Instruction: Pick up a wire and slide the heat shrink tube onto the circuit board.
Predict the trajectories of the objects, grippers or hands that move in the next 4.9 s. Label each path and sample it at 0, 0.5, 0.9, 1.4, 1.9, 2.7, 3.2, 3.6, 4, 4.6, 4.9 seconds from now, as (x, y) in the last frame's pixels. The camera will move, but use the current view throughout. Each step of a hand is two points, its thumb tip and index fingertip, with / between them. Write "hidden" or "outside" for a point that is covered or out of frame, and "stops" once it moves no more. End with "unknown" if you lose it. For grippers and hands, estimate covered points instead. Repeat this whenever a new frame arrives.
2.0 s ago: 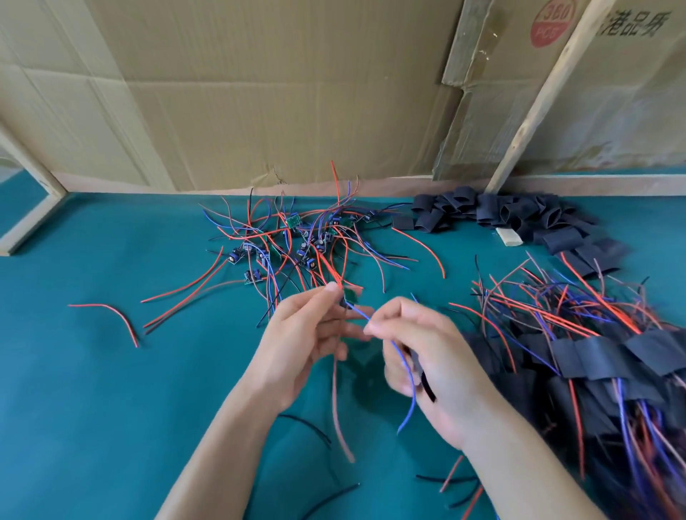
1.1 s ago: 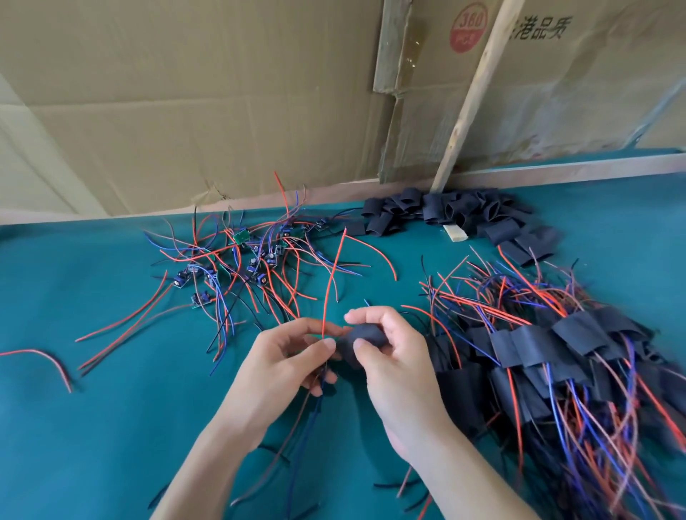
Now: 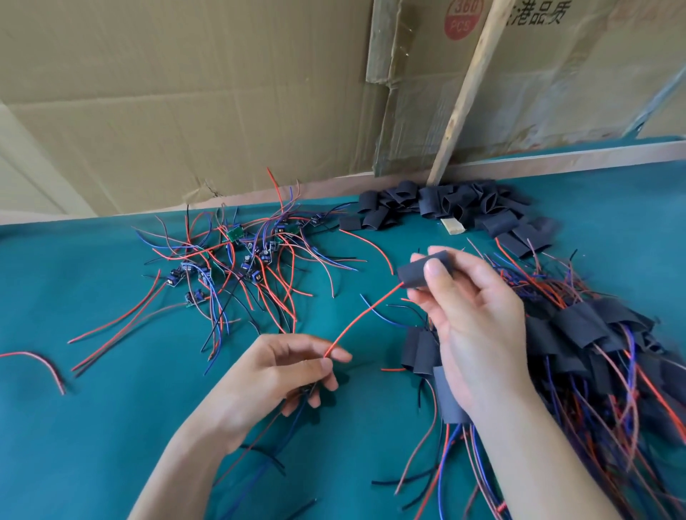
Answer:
small circuit board with wires: (309, 386) (307, 375) (327, 343) (327, 351) (331, 348) hidden hidden hidden hidden hidden hidden
black heat shrink tube: (422, 270) (335, 341) (354, 325) (350, 329) (344, 334) (465, 329) hidden hidden hidden hidden hidden
small circuit board with wires: hidden hidden hidden hidden hidden hidden hidden hidden (279, 324) (297, 346) (297, 346)
left hand: (330, 365)/(346, 359) (317, 368)/(335, 331) (327, 365)/(326, 354) (326, 369)/(323, 362) (324, 362)/(320, 347) (300, 324)/(295, 311) (254, 321)/(250, 308) (260, 310)/(269, 297) (278, 308)/(298, 309) (307, 329)/(337, 329) (311, 326)/(338, 323)
right hand: (433, 266)/(429, 255) (335, 339)/(339, 322) (355, 318)/(363, 304) (351, 317)/(358, 309) (337, 328)/(347, 323) (470, 274)/(483, 269) (265, 314)/(252, 306) (289, 304)/(276, 294) (309, 438)/(273, 443) (394, 255)/(368, 242) (385, 240)/(393, 244)

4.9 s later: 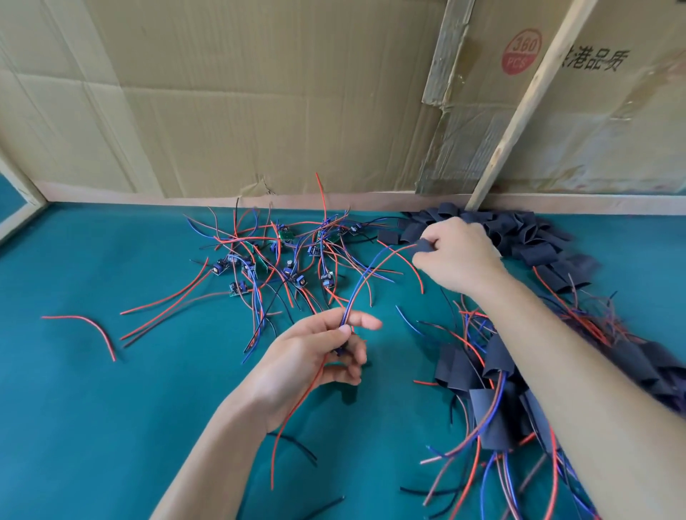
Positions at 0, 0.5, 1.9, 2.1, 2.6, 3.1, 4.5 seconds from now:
small circuit board with wires: (340, 347) (339, 346) (340, 360) (338, 360) (344, 366) (342, 370) (368, 347)
black heat shrink tube: (424, 248) (366, 310) (461, 284) (473, 286) (467, 290) (460, 296) (392, 330)
left hand: (355, 330)/(381, 331) (350, 337)/(377, 327) (349, 342)/(385, 333) (349, 340)/(382, 330) (363, 353)/(396, 344) (364, 354)/(397, 346) (358, 353)/(363, 323)
right hand: (427, 258)/(435, 263) (355, 334)/(369, 300) (478, 278)/(481, 274) (493, 277)/(496, 273) (487, 279)/(490, 280) (473, 279)/(482, 278) (390, 320)/(426, 286)

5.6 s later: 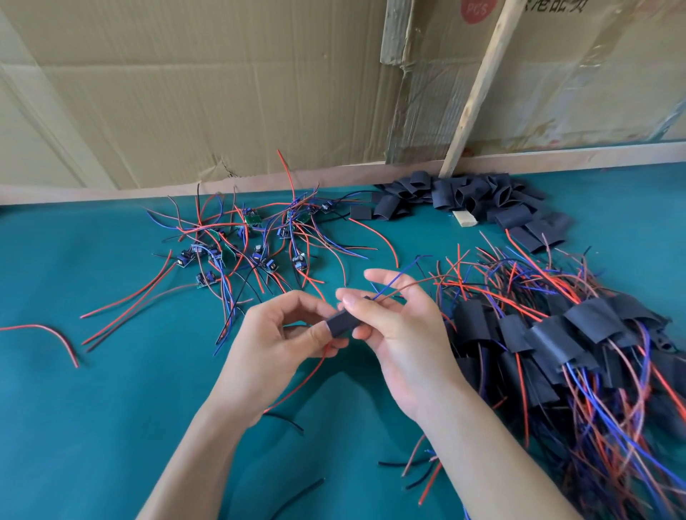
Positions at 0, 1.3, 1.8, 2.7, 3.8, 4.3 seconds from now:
small circuit board with wires: (299, 261) (304, 288) (307, 349) (307, 343) (311, 363) (310, 365)
black heat shrink tube: hidden hidden hidden (360, 254) (421, 256) (415, 264)
left hand: (334, 323)/(334, 321) (284, 285)/(310, 296) (306, 303)/(325, 310) (306, 296)/(321, 308) (330, 324)/(351, 331) (331, 330)/(357, 324)
right hand: (342, 299)/(366, 278) (312, 295)/(300, 291) (424, 223)/(420, 217) (373, 246)/(368, 248) (440, 244)/(449, 256) (427, 249)/(443, 262)

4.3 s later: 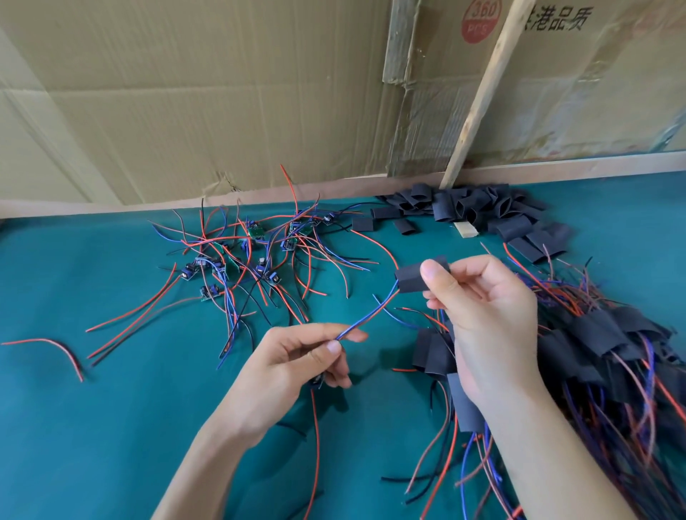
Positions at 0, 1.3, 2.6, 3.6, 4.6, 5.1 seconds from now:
small circuit board with wires: (315, 380) (346, 348) hidden hidden hidden hidden
black heat shrink tube: (418, 277) (379, 314) (463, 338) (375, 356) stops
small circuit board with wires: hidden hidden hidden (326, 259) (288, 344) (296, 355)
black heat shrink tube: (362, 223) (362, 223) (362, 223) (362, 223) (350, 251) (342, 267)
left hand: (335, 344)/(361, 337) (340, 351)/(350, 345) (341, 341)/(342, 346) (307, 311)/(318, 307) (304, 307)/(333, 320) (310, 308)/(334, 294)
right hand: (430, 263)/(446, 276) (376, 321)/(405, 285) (432, 295)/(439, 289) (332, 262)/(348, 277) (371, 239)/(364, 230) (344, 277)/(344, 245)

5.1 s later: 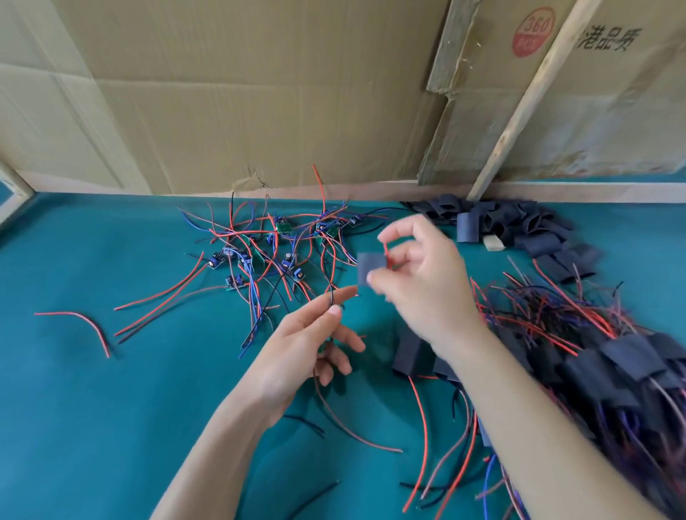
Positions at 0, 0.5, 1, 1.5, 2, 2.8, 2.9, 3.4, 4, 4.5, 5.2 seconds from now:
small circuit board with wires: (319, 352) hidden hidden hidden hidden (363, 316) (362, 312) (354, 302) (356, 310) (353, 308) (426, 314)
black heat shrink tube: (372, 269) (354, 322) (400, 269) (368, 272) (387, 303) (392, 303) (388, 303) (383, 299) (382, 306) (378, 308) (431, 308)
left hand: (337, 307)/(361, 295) (347, 316)/(350, 345) (346, 317)/(359, 347) (354, 325)/(369, 360) (364, 324)/(375, 345) (346, 326)/(345, 308) (353, 330)/(343, 306) (346, 321)/(339, 301) (352, 320)/(344, 311) (354, 324)/(340, 316) (349, 317)/(349, 308)
right hand: (374, 279)/(377, 247) (339, 342)/(352, 310) (385, 274)/(410, 256) (353, 279)/(374, 257) (371, 306)/(388, 303) (378, 305)/(390, 298) (378, 303)/(388, 298) (381, 300)/(389, 294) (374, 306)/(386, 303) (368, 311)/(381, 308) (430, 292)/(411, 286)

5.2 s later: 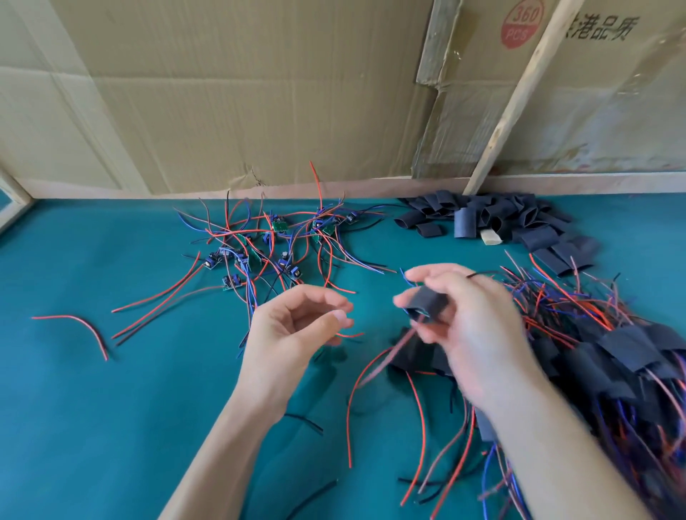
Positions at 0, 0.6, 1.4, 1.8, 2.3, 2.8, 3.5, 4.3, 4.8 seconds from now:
black heat shrink tube: (427, 305) (453, 348) (453, 348) (453, 348) (453, 348) hidden hidden hidden hidden
small circuit board with wires: hidden hidden (333, 296) (315, 313) (307, 317) (316, 328) (329, 343) (350, 330) (363, 322)
black heat shrink tube: (430, 229) (430, 229) (430, 229) (409, 250) (376, 281) (332, 323) (436, 258) (360, 302) (395, 288)
left hand: (345, 314)/(345, 305) (322, 329)/(332, 328) (322, 297)/(342, 299) (320, 289)/(347, 297) (310, 281)/(343, 276) (322, 298)/(345, 314) (336, 307)/(364, 310) (350, 305)/(362, 331) (351, 332)/(362, 322)
right hand: (426, 288)/(407, 282) (333, 261)/(318, 255) (341, 292)/(358, 303) (371, 268)/(381, 272) (422, 239)/(410, 231) (327, 334)/(335, 328) (446, 254)/(456, 261) (366, 299)/(378, 278) (394, 285)/(411, 274)

